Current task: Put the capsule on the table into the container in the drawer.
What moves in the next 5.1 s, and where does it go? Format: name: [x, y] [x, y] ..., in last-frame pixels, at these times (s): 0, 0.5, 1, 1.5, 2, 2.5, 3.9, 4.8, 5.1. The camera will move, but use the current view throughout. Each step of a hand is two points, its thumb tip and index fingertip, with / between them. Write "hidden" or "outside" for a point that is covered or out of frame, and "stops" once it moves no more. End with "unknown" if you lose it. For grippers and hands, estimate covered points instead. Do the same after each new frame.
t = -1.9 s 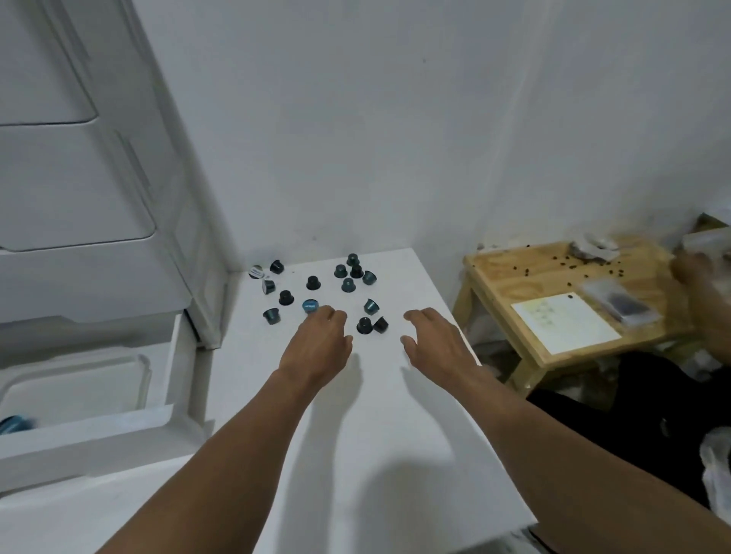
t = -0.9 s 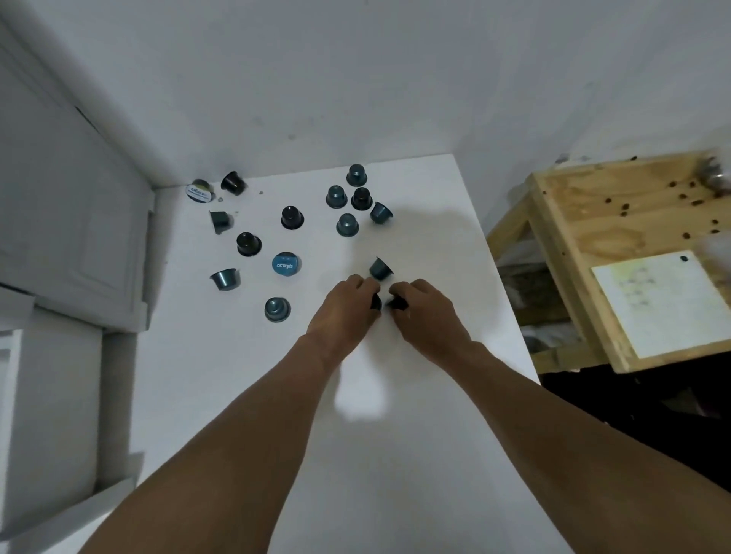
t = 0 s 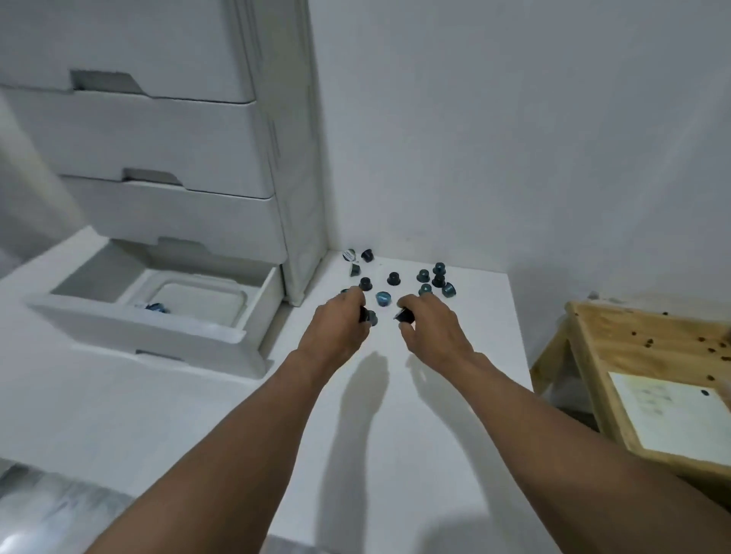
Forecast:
dark capsule with blue lid: [363, 314] [176, 332] [46, 299] [91, 260] [152, 274] [171, 296] [168, 312] hidden hidden
dark capsule with blue lid: [404, 315] [240, 318] [127, 294] [159, 271] [187, 289] [191, 305] [181, 316] hidden hidden
left hand: [361, 315]/[357, 307] [177, 342]/[181, 313] [62, 300]/[47, 295] [104, 255]/[96, 258] [154, 278]/[160, 267] [165, 300]/[183, 288] [165, 305]/[182, 298] [90, 268]/[90, 254] [81, 300]/[93, 286]
right hand: [407, 320]/[400, 308] [249, 325]/[240, 315] [136, 305]/[133, 291] [166, 279]/[164, 271] [187, 295]/[189, 282] [185, 311]/[196, 297] [181, 312]/[194, 302] [150, 279]/[176, 268] [157, 325]/[187, 305]

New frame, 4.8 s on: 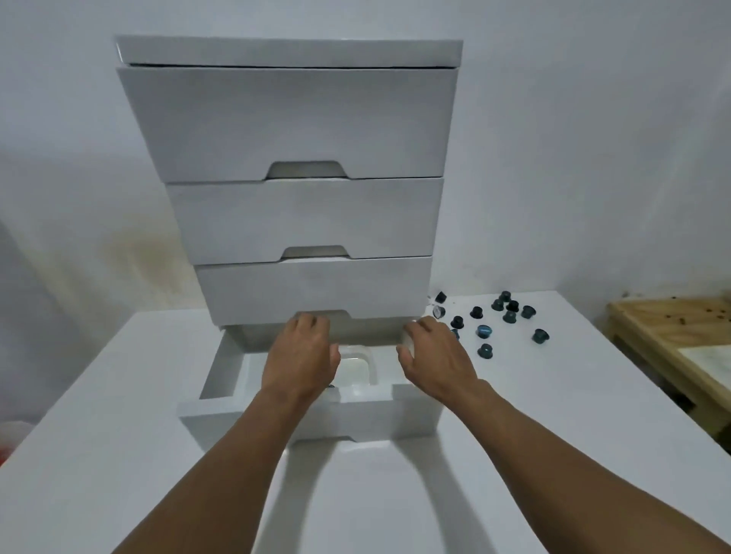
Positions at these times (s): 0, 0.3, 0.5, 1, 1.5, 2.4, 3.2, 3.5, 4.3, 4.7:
dark green capsule with white lid: [485, 351] hidden hidden hidden hidden [487, 339] [538, 316] [502, 336] [344, 427] [315, 370]
dark green capsule with white lid: [540, 336] [540, 336] [540, 336] [540, 336] [540, 336] [539, 337] [582, 318] [582, 345] [387, 399] [352, 352]
left hand: [333, 348]/[322, 334] [395, 375]/[385, 360] [452, 377]/[440, 360] [598, 349]/[580, 330] [564, 333]/[547, 323] [498, 344]/[492, 344] [543, 348]/[551, 339] [540, 365]/[538, 351] [348, 422]/[328, 411] [318, 374]/[304, 354]
right hand: [401, 345]/[407, 330] [472, 381]/[473, 358] [529, 388]/[526, 367] [638, 358]/[625, 337] [599, 332]/[588, 319] [540, 340]/[535, 335] [588, 324]/[584, 324] [584, 348]/[575, 344] [387, 405]/[386, 400] [357, 356]/[353, 345]

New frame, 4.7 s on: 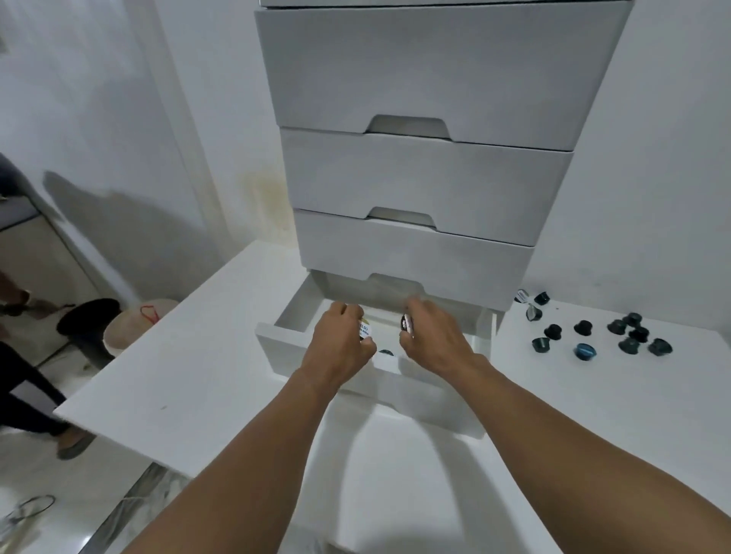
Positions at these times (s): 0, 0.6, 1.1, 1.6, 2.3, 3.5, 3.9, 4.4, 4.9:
dark green capsule with white lid: [364, 330] [390, 327] [403, 345] [403, 351] [404, 360] stops
dark green capsule with white lid: [407, 324] [421, 339] [422, 353] [420, 357] [421, 364] stops
left hand: [367, 335]/[360, 312] [390, 336]/[395, 315] [403, 348]/[411, 335] [403, 346]/[408, 344] [402, 343]/[409, 333] [460, 347]/[458, 320] [594, 361]/[583, 332] [655, 408]/[657, 386] [607, 350]/[596, 336]
right hand: [411, 330]/[410, 319] [424, 344]/[416, 327] [419, 353]/[422, 352] [420, 353]/[422, 353] [425, 347]/[427, 338] [554, 385]/[575, 362] [692, 400]/[700, 378] outside [665, 348]/[661, 342]

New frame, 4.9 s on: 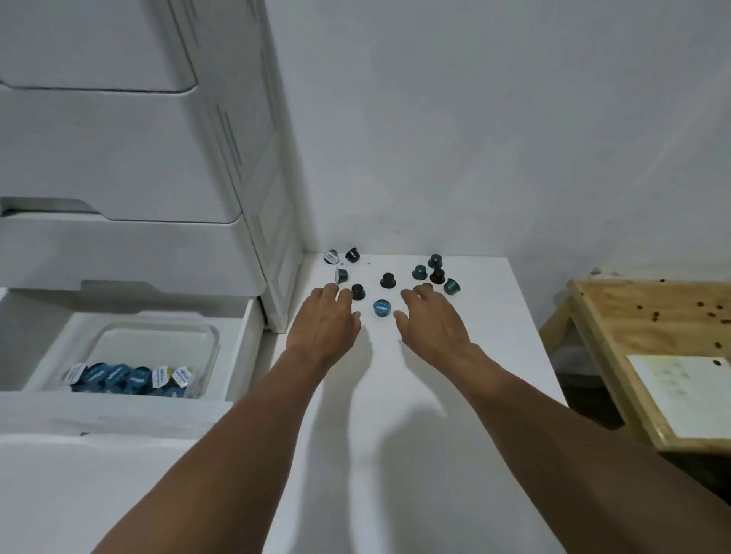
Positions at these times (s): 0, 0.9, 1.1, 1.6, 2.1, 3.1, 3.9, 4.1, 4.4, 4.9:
teal capsule with blue lid: hidden [340, 298] [339, 297] hidden hidden outside [70, 339] [85, 340] [90, 346] [87, 349]
teal capsule with blue lid: [382, 307] [378, 307] [378, 306] [383, 292] [272, 357] [9, 354] [103, 340] [107, 341] [113, 346] [105, 351]
left hand: [350, 323]/[340, 310] [350, 304]/[345, 304] [349, 302]/[346, 304] [344, 289]/[341, 289] [174, 388]/[186, 388] outside [65, 343]/[86, 326] [78, 346]/[101, 326] [83, 345]/[104, 332] [84, 344]/[103, 334]
right hand: [403, 309]/[407, 299] [373, 308]/[377, 300] [374, 307]/[378, 300] [382, 294]/[383, 284] [277, 359]/[273, 344] [26, 359]/[20, 353] [105, 349]/[108, 337] [105, 344]/[116, 329] [111, 353]/[124, 337] [110, 348]/[115, 342]

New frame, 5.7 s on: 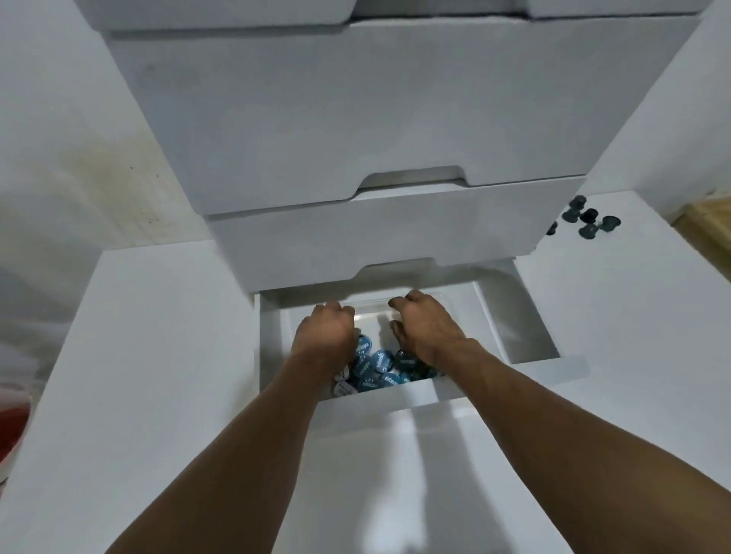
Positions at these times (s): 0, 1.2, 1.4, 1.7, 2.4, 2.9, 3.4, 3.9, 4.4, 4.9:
black capsule with blue lid: [531, 243] [531, 243] [531, 243] [531, 243] [531, 243] [531, 243] [541, 238] [618, 195] outside [637, 390]
black capsule with blue lid: [552, 228] [552, 228] [552, 228] [552, 228] [552, 228] [546, 227] [546, 232] [627, 190] outside [641, 327]
left hand: [357, 325]/[347, 317] outside outside/[729, 226] [673, 235]/[646, 229] [579, 241]/[561, 238] [544, 242]/[530, 233] [544, 237]/[536, 234] [620, 197]/[610, 193] outside [656, 404]/[632, 378]
right hand: [394, 317]/[394, 300] outside outside [716, 258]/[707, 244] [614, 236]/[606, 235] [566, 223]/[554, 215] [568, 224]/[555, 219] [661, 188]/[648, 184] outside [705, 348]/[687, 331]

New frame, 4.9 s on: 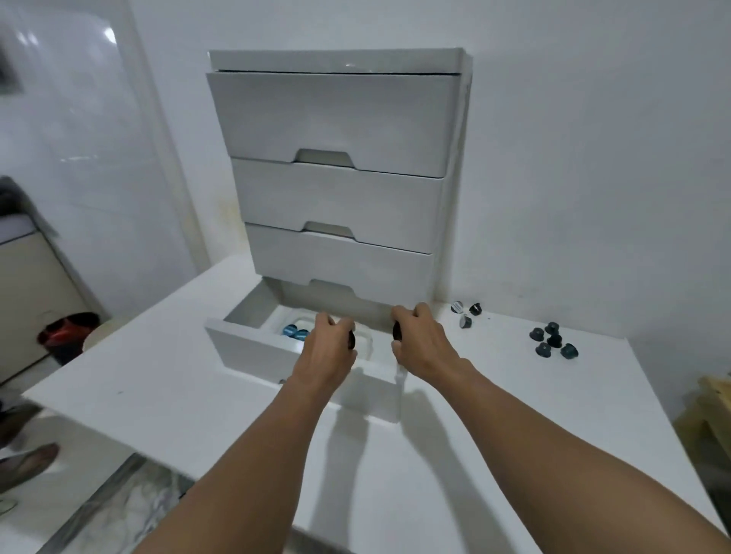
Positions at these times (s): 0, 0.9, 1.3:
black capsule with blue lid: [351, 339] [290, 303] [303, 314]
black capsule with blue lid: [397, 331] [328, 309] [335, 325]
left hand: [352, 346]/[348, 329] [290, 310]/[289, 296] [300, 318]/[308, 307]
right hand: [406, 340]/[400, 326] [323, 314]/[328, 304] [333, 326]/[334, 315]

